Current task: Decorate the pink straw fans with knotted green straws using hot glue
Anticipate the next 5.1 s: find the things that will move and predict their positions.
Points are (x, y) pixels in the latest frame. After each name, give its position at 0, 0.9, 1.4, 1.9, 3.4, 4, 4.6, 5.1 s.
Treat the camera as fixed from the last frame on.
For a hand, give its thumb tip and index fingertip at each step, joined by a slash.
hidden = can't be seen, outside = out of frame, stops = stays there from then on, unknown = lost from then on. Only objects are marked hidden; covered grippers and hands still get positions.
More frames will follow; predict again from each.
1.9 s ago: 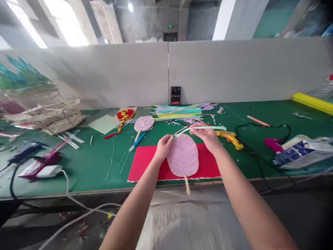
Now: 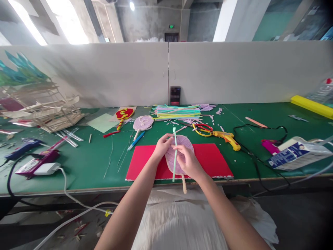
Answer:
large pink fan with wooden handle: (179, 156) (179, 155) (146, 155) (147, 157) (150, 145) (178, 150) (181, 157) (181, 157)
knotted light green straw: (175, 153) (186, 153) (194, 137) (194, 139) (199, 133) (192, 128) (178, 136) (171, 132)
left hand: (175, 137)/(175, 138) (174, 138)/(175, 137) (158, 132)/(159, 141) (160, 133)/(160, 142) (158, 134)/(159, 134) (169, 138)/(167, 134) (176, 139)/(179, 139) (163, 132)/(166, 131)
right hand: (178, 156)/(173, 149) (177, 145)/(181, 146) (199, 129)/(198, 131) (196, 130)/(196, 131) (206, 128)/(207, 129) (204, 129)/(206, 129) (188, 136)/(187, 136) (190, 133)/(191, 133)

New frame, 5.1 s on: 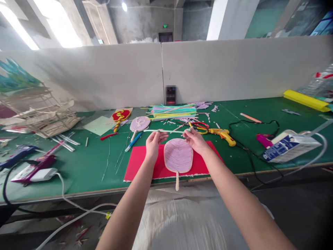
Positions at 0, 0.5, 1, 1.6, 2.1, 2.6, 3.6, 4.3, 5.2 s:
knotted light green straw: (168, 131) (164, 135) (163, 133) (174, 119) (164, 145) (160, 138) (163, 137) (165, 136) (172, 141)
left hand: (160, 132)/(162, 131) (160, 132)/(160, 132) (160, 132)/(161, 132) (165, 140)/(168, 135) (169, 137)/(167, 138) (174, 141)/(170, 131) (167, 141)/(166, 144) (176, 132)/(177, 134) (171, 135)/(174, 133)
right hand: (186, 132)/(187, 132) (181, 140)/(179, 136) (184, 133)/(178, 136) (188, 130)/(189, 131) (184, 134)/(184, 133) stops

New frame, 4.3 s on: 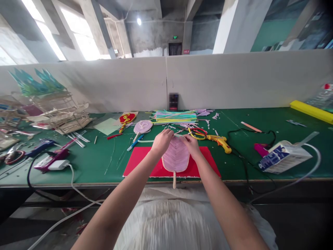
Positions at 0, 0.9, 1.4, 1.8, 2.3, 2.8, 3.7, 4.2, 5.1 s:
knotted light green straw: (163, 139) (169, 144) stops
left hand: (173, 136)/(174, 138) (169, 139)/(172, 137) (168, 142)/(171, 139) (167, 140)/(170, 140) (168, 142)/(169, 141) (169, 141)/(170, 142) (171, 146)/(171, 148) (168, 142)/(170, 145) (169, 141)/(171, 144)

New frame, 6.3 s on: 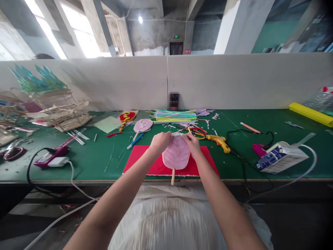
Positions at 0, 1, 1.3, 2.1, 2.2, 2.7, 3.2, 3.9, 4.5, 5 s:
knotted light green straw: (173, 135) (171, 135) (170, 136) (167, 140) (167, 138) (165, 140) (171, 138) (176, 139) (176, 139) (175, 142)
left hand: (171, 137)/(169, 138) (166, 138)/(166, 138) (167, 139)/(167, 143) (166, 141)/(169, 141) (166, 139)/(168, 139) (166, 138)/(166, 139) (172, 141)/(172, 142) (172, 144)/(174, 144) (172, 142)/(173, 144) (173, 143)/(175, 139)
right hand: (182, 136)/(182, 137) (183, 135)/(182, 137) (183, 135)/(183, 137) (182, 135)/(180, 137) (182, 135)/(180, 136) (168, 147)/(165, 143) (173, 138)/(173, 139) (175, 139)/(176, 140) (174, 139)/(175, 141) (177, 136)/(178, 137)

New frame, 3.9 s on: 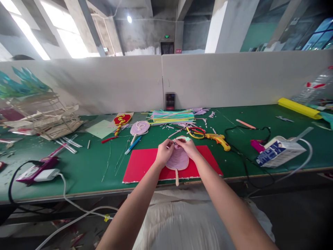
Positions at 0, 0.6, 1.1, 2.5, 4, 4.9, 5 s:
left hand: (173, 145)/(174, 146) (172, 144)/(173, 146) (173, 145)/(175, 141) (168, 139)/(168, 140) (172, 147)/(174, 150) stops

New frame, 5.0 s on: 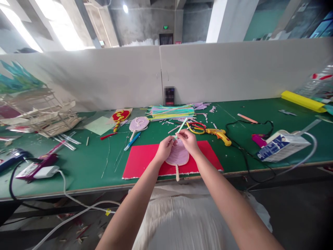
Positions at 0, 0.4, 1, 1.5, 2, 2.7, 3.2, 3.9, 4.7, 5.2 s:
knotted light green straw: (178, 131) (178, 132) (177, 131) (178, 130) (179, 130) (175, 127) (171, 131) (168, 133) (168, 133) (172, 138)
left hand: (173, 140)/(175, 144) (174, 141)/(176, 145) (175, 142)/(177, 145) (175, 141)/(177, 144) (176, 141)/(177, 142) (169, 130)/(173, 137) (170, 134)/(170, 133) (166, 133)/(166, 137) (168, 132)/(167, 133) (168, 135)/(166, 136)
right hand: (177, 134)/(177, 135) (177, 134)/(177, 135) (177, 134)/(177, 135) (177, 133)/(177, 135) (178, 133)/(178, 134) (182, 126)/(182, 128) (177, 131)/(177, 133) (174, 133)/(175, 131) (172, 133)/(170, 136) (172, 137)/(172, 140)

